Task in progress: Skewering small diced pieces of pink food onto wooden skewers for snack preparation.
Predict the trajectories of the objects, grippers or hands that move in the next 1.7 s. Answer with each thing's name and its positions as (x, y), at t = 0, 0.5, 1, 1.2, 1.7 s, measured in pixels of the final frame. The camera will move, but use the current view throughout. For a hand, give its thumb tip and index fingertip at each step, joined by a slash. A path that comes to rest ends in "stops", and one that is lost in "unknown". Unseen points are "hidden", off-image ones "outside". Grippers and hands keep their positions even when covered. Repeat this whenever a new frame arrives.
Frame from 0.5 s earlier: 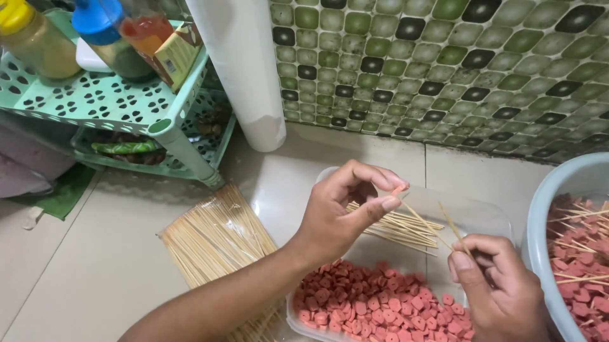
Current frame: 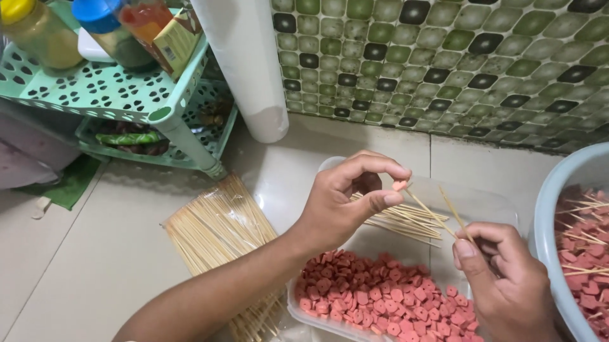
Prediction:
pair of wooden skewers: (462, 229) (464, 227) (464, 227) (464, 227) (443, 231)
left hand: (400, 201)/(403, 178) (401, 202)/(407, 180) (403, 208)/(408, 184) (409, 218)/(410, 165) outside/(419, 340)
right hand: (462, 252)/(464, 236) (464, 252)/(466, 237) (465, 253)/(466, 238) (466, 253)/(466, 240) (451, 252)/(450, 242)

